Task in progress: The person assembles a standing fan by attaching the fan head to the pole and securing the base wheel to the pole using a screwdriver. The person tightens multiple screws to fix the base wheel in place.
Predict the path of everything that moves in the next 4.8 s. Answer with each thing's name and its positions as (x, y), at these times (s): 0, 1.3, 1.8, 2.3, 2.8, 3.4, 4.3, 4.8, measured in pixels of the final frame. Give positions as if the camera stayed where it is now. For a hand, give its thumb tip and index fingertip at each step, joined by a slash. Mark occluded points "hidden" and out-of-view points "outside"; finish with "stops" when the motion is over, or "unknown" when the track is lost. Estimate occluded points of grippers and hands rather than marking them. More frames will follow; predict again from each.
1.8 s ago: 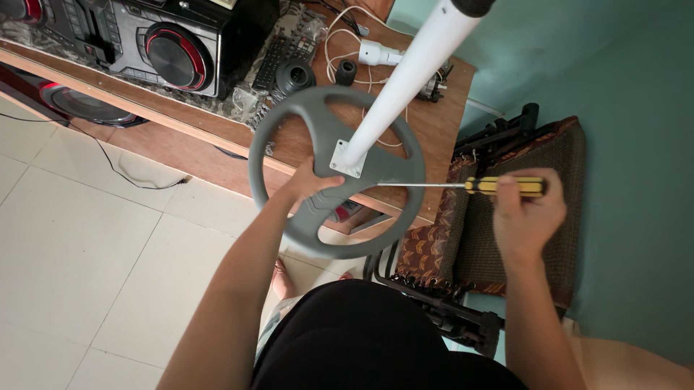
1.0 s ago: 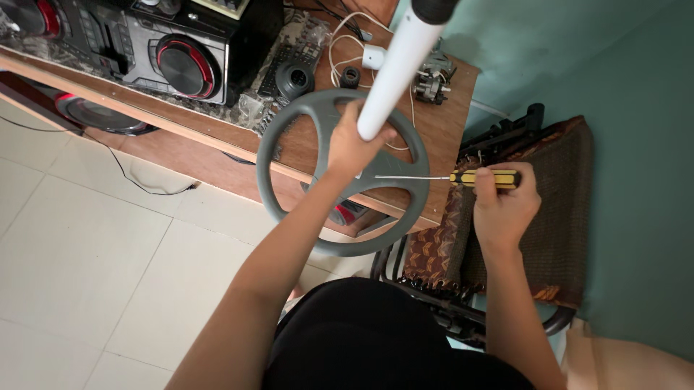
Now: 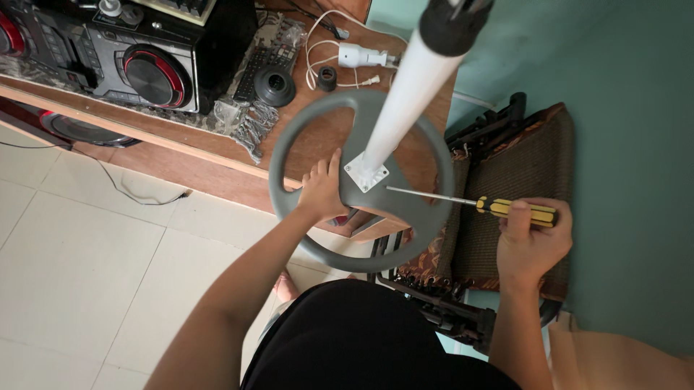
grey wheel-shaped fan base with white pole: (365, 175) (380, 181) (379, 180) (379, 182) (373, 190) stops
yellow and black screwdriver: (488, 205) (447, 189) (442, 188) (438, 185) (440, 193) stops
left hand: (344, 212)/(335, 148) (368, 203)/(379, 203) (367, 201)/(368, 203) (367, 196)/(381, 193) (362, 199)/(381, 199) (362, 197)/(382, 199) (358, 195)/(377, 197) (366, 204)/(373, 205)
right hand: (518, 199)/(526, 204) (464, 178)/(479, 183) (459, 178)/(475, 183) (453, 176)/(472, 182) (458, 182)/(474, 188) (458, 187)/(475, 190) (459, 188)/(476, 194) (458, 190)/(475, 196)

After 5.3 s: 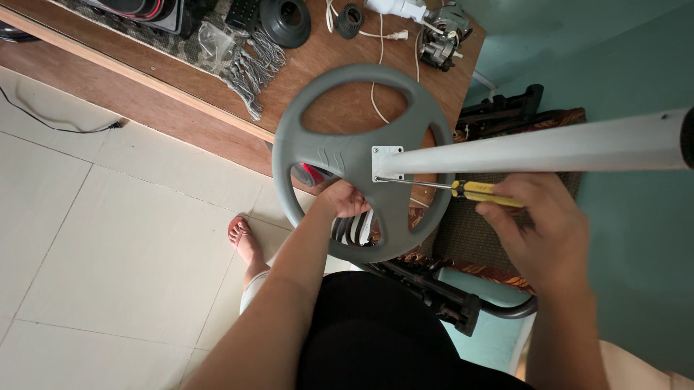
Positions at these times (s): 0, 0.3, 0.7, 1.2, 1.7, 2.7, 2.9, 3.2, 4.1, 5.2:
grey wheel-shaped fan base with white pole: (380, 163) (381, 164) (380, 163) (380, 162) (380, 161) (380, 161) (380, 161) (379, 160) (379, 157) (390, 126)
yellow and black screwdriver: (462, 190) (461, 195) (455, 195) (451, 185) (451, 176) (447, 185) (448, 180) (444, 183) (447, 173) (471, 119)
left hand: (368, 177)/(377, 181) (369, 176)/(378, 179) (369, 175)/(378, 178) (371, 173)/(381, 177) (371, 173)/(380, 175) (371, 172)/(379, 174) (371, 172)/(380, 176) (369, 170)/(379, 174) (366, 164)/(382, 170) (352, 129)/(376, 136)
right hand: (479, 202)/(501, 185) (493, 213)/(506, 180) (487, 209)/(500, 187) (490, 199)/(506, 177) (493, 190)/(496, 172) (470, 199)/(495, 167) (475, 192)/(488, 168) (471, 200)/(496, 175) (461, 178)/(483, 160) (498, 114)/(493, 98)

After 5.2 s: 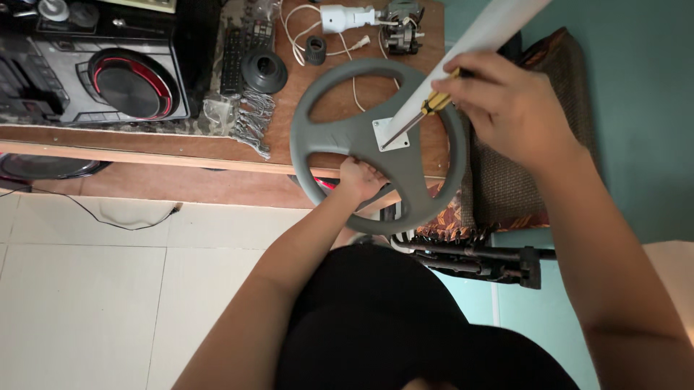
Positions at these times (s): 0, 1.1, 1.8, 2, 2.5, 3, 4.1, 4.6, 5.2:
grey wheel-shaped fan base with white pole: (387, 138) (386, 141) (389, 142) (388, 142) (390, 140) (400, 121) stops
yellow and black screwdriver: (432, 105) (421, 110) (426, 99) (424, 101) (426, 92) (435, 95) (443, 97) (433, 95) (433, 85)
left hand: (357, 153)/(380, 152) (350, 159)/(378, 159) (370, 169)/(377, 166) (370, 170)/(378, 166) (371, 166)/(380, 163) (436, 118)/(431, 89) (447, 128)/(438, 92) (438, 117)/(440, 79) (430, 113)/(423, 68)
right hand: (452, 92)/(439, 82) (430, 109)/(446, 74) (437, 94)/(444, 73) (449, 104)/(440, 79) (444, 100)/(441, 62) (415, 101)/(448, 76) (435, 100)/(445, 74) (437, 105)/(443, 69) (426, 96)/(437, 66)

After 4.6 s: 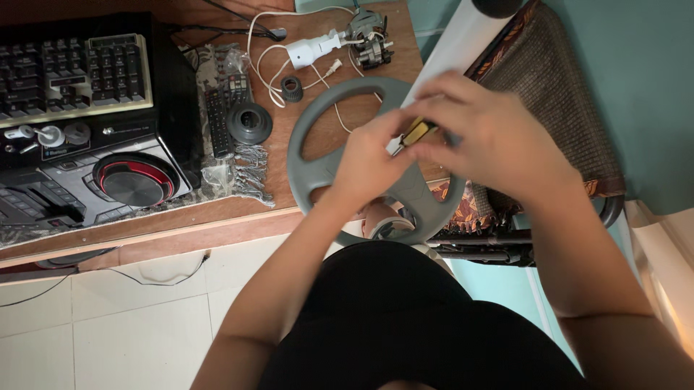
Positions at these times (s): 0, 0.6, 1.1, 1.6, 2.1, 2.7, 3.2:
left hand: (422, 148)/(415, 113) (414, 146)/(396, 106) (412, 138)/(406, 115) (419, 151)/(418, 119) (409, 149)/(403, 116) (406, 138)/(404, 106) (415, 147)/(405, 117)
right hand: (417, 152)/(415, 117) (406, 139)/(409, 109) (405, 147)/(417, 114) (412, 152)/(409, 126) (410, 136)/(412, 115) (410, 137)/(409, 115) (402, 139)/(408, 118)

